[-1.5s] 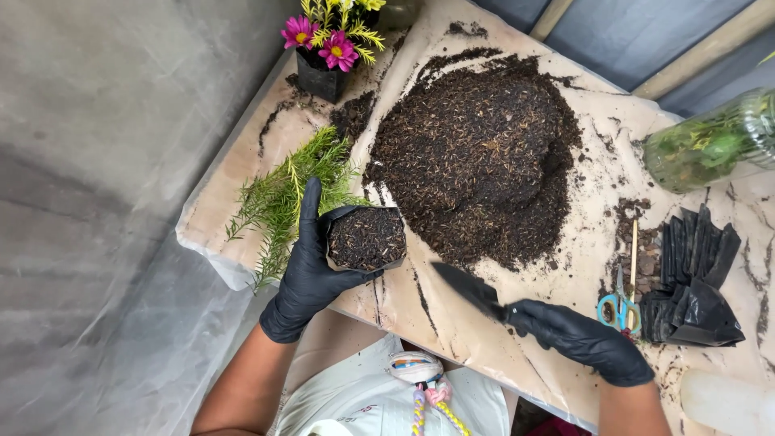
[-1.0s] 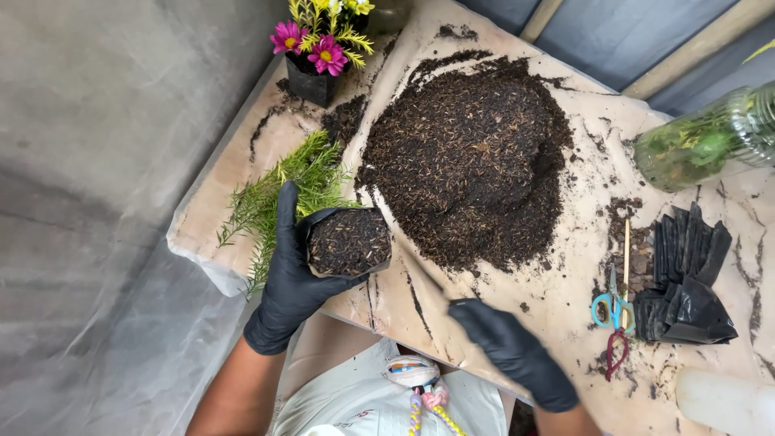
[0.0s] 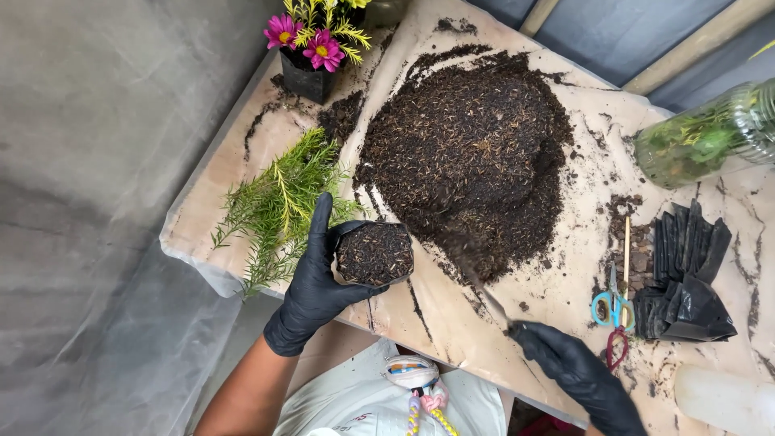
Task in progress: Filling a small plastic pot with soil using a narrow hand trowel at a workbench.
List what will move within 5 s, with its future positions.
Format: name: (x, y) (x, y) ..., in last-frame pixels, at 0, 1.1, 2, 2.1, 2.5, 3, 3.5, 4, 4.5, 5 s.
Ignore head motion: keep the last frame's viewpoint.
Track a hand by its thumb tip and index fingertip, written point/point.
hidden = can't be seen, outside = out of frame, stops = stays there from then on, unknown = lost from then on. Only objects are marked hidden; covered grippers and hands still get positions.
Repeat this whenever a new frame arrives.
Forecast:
small black plastic pot of soil: (374, 254) (417, 269) (420, 273) stops
narrow black hand trowel: (500, 315) (555, 234) (551, 137) (553, 135) (560, 107) (578, 167) (459, 309) (441, 306) (443, 300) (443, 308)
left hand: (383, 289)/(324, 198) (420, 298)/(388, 212) (420, 301)/(393, 219) (420, 303)/(394, 221) (423, 307)/(396, 222) (422, 307)/(396, 225) (423, 311)/(395, 230) (421, 306)/(392, 223) (421, 303)/(393, 223) (417, 302)/(396, 230)
right hand: (529, 346)/(515, 328) (583, 258)/(573, 235) (580, 126)/(593, 124) (583, 114)/(583, 112) (564, 69)/(613, 89) (611, 199)/(601, 189) (460, 345)/(445, 329) (443, 343)/(425, 328) (438, 332)/(417, 321) (435, 342)/(416, 330)

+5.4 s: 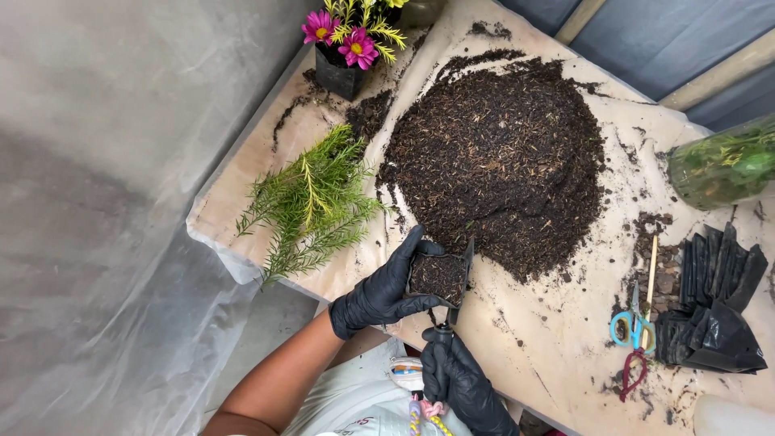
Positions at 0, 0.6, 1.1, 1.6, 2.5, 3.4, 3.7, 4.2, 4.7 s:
left hand: (435, 302)/(417, 229) (435, 301)/(418, 228) (437, 319)/(412, 228) (443, 318)/(431, 224) (449, 320)/(468, 238) (423, 321)/(396, 218) (435, 313)/(426, 220) (436, 313)/(429, 223) (435, 303)/(423, 218)

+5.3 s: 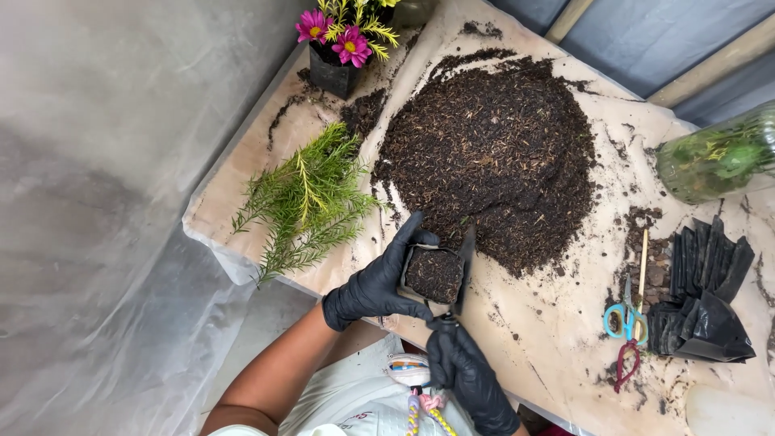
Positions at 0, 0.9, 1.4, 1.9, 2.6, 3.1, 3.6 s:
narrow black hand trowel: (457, 306) (511, 280) (555, 329) (529, 275) (543, 279) stops
right hand: (448, 337)/(430, 322) (475, 305)/(483, 297) (571, 354)/(574, 345) (535, 301)/(542, 296) (413, 302)/(441, 241) (414, 303)/(443, 243) (422, 299)/(447, 248)

